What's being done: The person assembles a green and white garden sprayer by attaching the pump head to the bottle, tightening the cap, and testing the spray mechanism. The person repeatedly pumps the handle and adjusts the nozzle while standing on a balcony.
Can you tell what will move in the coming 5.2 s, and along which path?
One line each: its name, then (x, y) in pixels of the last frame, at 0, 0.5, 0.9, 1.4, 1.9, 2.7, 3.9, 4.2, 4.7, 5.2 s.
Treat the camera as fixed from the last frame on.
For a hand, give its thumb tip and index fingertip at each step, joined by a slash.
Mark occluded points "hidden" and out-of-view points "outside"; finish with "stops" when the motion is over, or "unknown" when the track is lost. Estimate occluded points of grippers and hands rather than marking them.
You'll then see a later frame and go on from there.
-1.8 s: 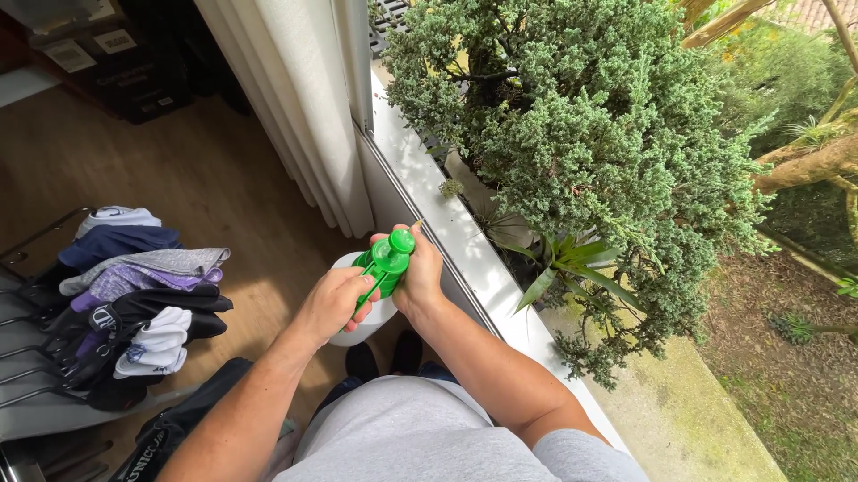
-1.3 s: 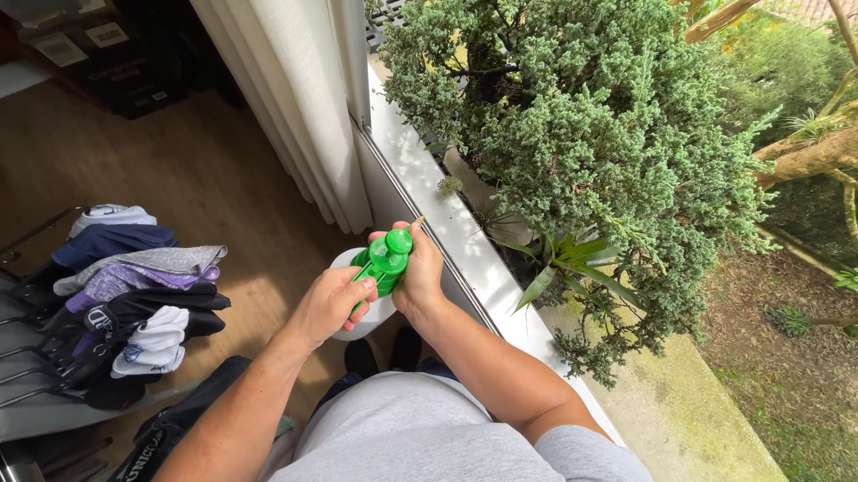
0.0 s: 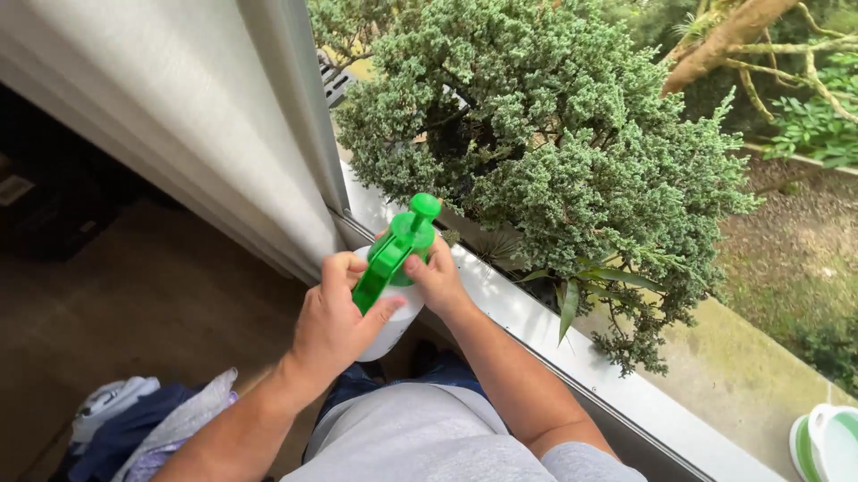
green and white pump sprayer: (390, 274) (398, 267) (399, 261) (415, 268) (414, 271) (424, 272) (459, 279) (471, 285) stops
left hand: (396, 299)/(356, 269) (408, 271)/(406, 236) (411, 268)/(405, 244) (426, 265)/(425, 235) (424, 263)/(427, 225) (438, 262)/(440, 222) (485, 291)/(476, 272) (498, 294)/(487, 269) (498, 298)/(489, 284) (500, 295)/(492, 275)
right hand: (395, 260)/(384, 229) (403, 243)/(388, 221) (405, 231)/(381, 211) (424, 230)/(404, 221) (419, 231)/(398, 222) (425, 230)/(402, 223) (473, 253)/(447, 245) (481, 256)/(451, 247) stops

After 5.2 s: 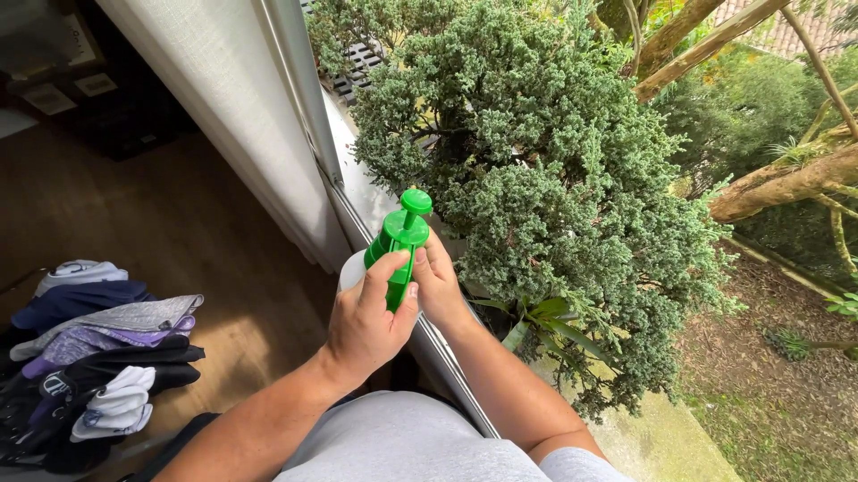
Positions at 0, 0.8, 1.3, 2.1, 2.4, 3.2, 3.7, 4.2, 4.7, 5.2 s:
green and white pump sprayer: (389, 268) (389, 274) (388, 277) (387, 284) (382, 286) (335, 296) (310, 284) (317, 296) (360, 349) (418, 413)
left hand: (410, 285)/(405, 260) (409, 291)/(403, 271) (408, 291)/(402, 269) (402, 294)/(401, 259) (392, 295)/(390, 272) (334, 292)/(330, 266) (301, 281)/(296, 267) (308, 295)/(305, 283) (358, 355)/(356, 334) (420, 427)/(416, 418)
right hand: (419, 245)/(395, 228) (421, 250)/(400, 229) (420, 251)/(400, 231) (419, 257)/(399, 235) (412, 260)/(396, 238) (348, 277)/(346, 252) (309, 266)/(316, 243) (311, 281)/(319, 257) (354, 341)/(353, 307) (420, 404)/(406, 369)

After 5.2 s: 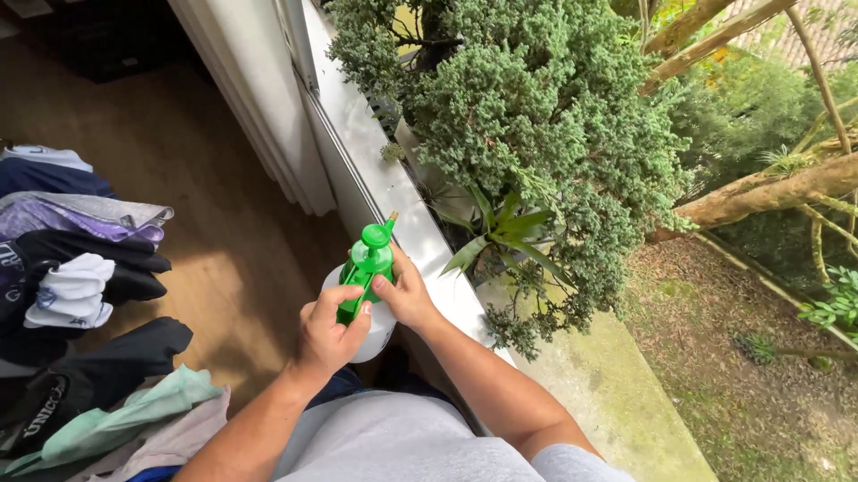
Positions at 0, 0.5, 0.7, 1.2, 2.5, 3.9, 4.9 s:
green and white pump sprayer: (363, 289) (378, 290) (387, 291) (395, 302) (487, 338) (478, 351) (475, 358)
left hand: (365, 305)/(361, 293) (380, 309)/(380, 297) (391, 308)/(391, 283) (398, 322)/(399, 307) (503, 361)/(504, 346) (489, 368)/(488, 360) (489, 374)/(492, 354)
right hand: (364, 277)/(356, 251) (388, 284)/(376, 256) (398, 281)/(386, 252) (418, 293)/(403, 258) (513, 324)/(476, 293) (503, 336)/(466, 310) (501, 336)/(467, 309)

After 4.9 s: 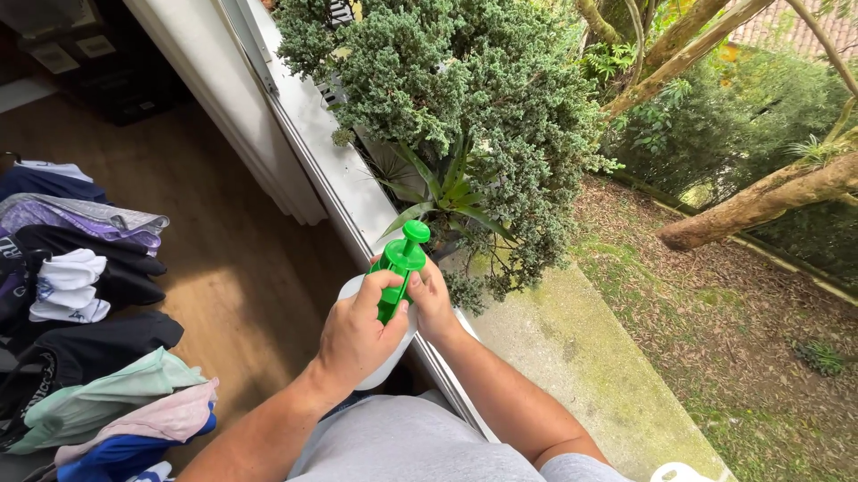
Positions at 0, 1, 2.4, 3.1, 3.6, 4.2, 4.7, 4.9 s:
green and white pump sprayer: (387, 292) (395, 293) (331, 286) (240, 202) (219, 181) (210, 178) (191, 166) (182, 154)
left hand: (401, 306)/(399, 284) (425, 312)/(422, 291) (344, 291)/(331, 272) (249, 218)/(245, 205) (233, 197)/(231, 162) (224, 198)/(223, 155) (210, 187)/(216, 156) (197, 176)/(199, 134)
right hand: (410, 269)/(385, 251) (433, 274)/(397, 247) (347, 260)/(329, 240) (226, 172)/(235, 167) (216, 152)/(224, 149) (202, 147)/(213, 145) (181, 132)/(189, 130) (175, 122)/(182, 118)

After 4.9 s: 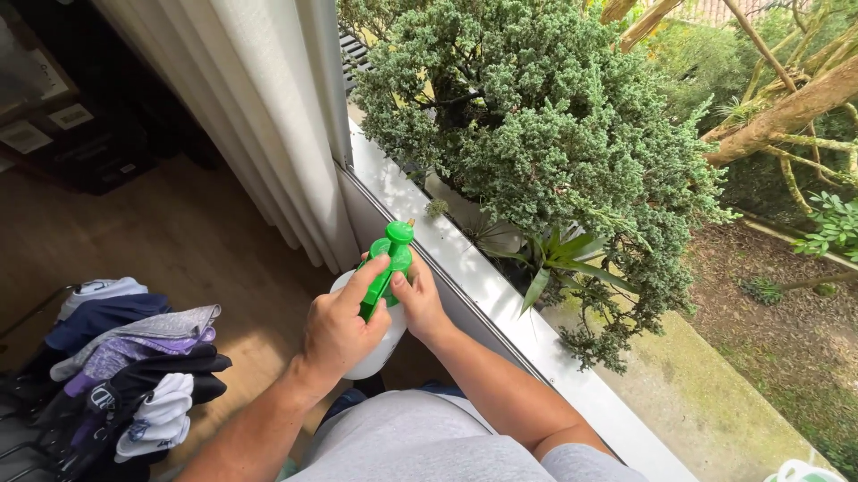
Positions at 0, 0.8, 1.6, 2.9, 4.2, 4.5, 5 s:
green and white pump sprayer: (377, 291) (390, 212) (377, 181) (398, 179) (393, 195) (390, 196) (385, 199)
left hand: (375, 302)/(384, 264) (391, 212)/(410, 176) (377, 169)/(399, 125) (416, 185)/(427, 135) (403, 190)/(413, 151) (401, 188)/(416, 149) (395, 187)/(405, 136)
right hand: (388, 267)/(373, 254) (401, 201)/(394, 166) (399, 179)/(390, 154) (422, 169)/(400, 147) (415, 175)/(401, 154) (414, 174)/(399, 155) (408, 179)/(395, 161)

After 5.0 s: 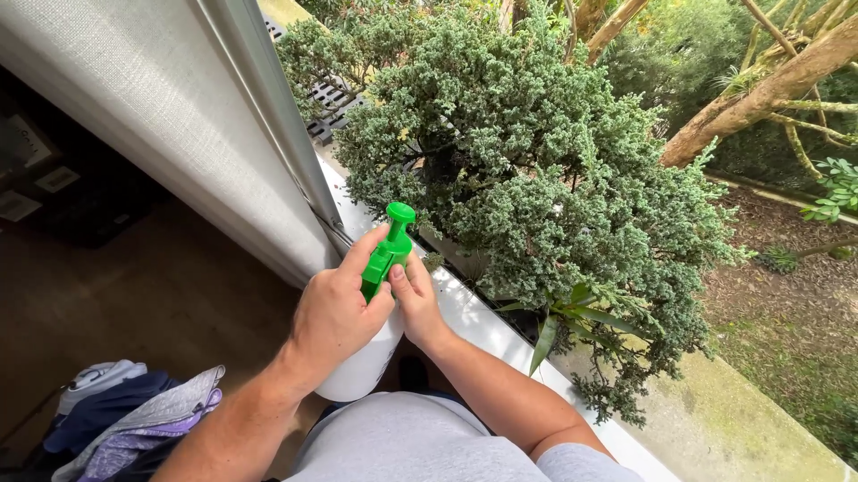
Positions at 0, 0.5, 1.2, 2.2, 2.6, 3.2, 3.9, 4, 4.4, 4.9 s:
green and white pump sprayer: (373, 296) (374, 295) (390, 319) outside outside outside outside outside outside outside
left hand: (381, 289)/(387, 235) (380, 291)/(391, 254) (396, 340)/(393, 296) outside outside outside outside outside outside outside
right hand: (396, 265)/(382, 243) (398, 264)/(385, 237) (407, 308)/(392, 264) outside/(526, 416) (634, 474)/(575, 439) (611, 430)/(574, 424) (614, 422)/(572, 417) (612, 422)/(572, 416) (621, 427)/(580, 420) (624, 434)/(583, 432)

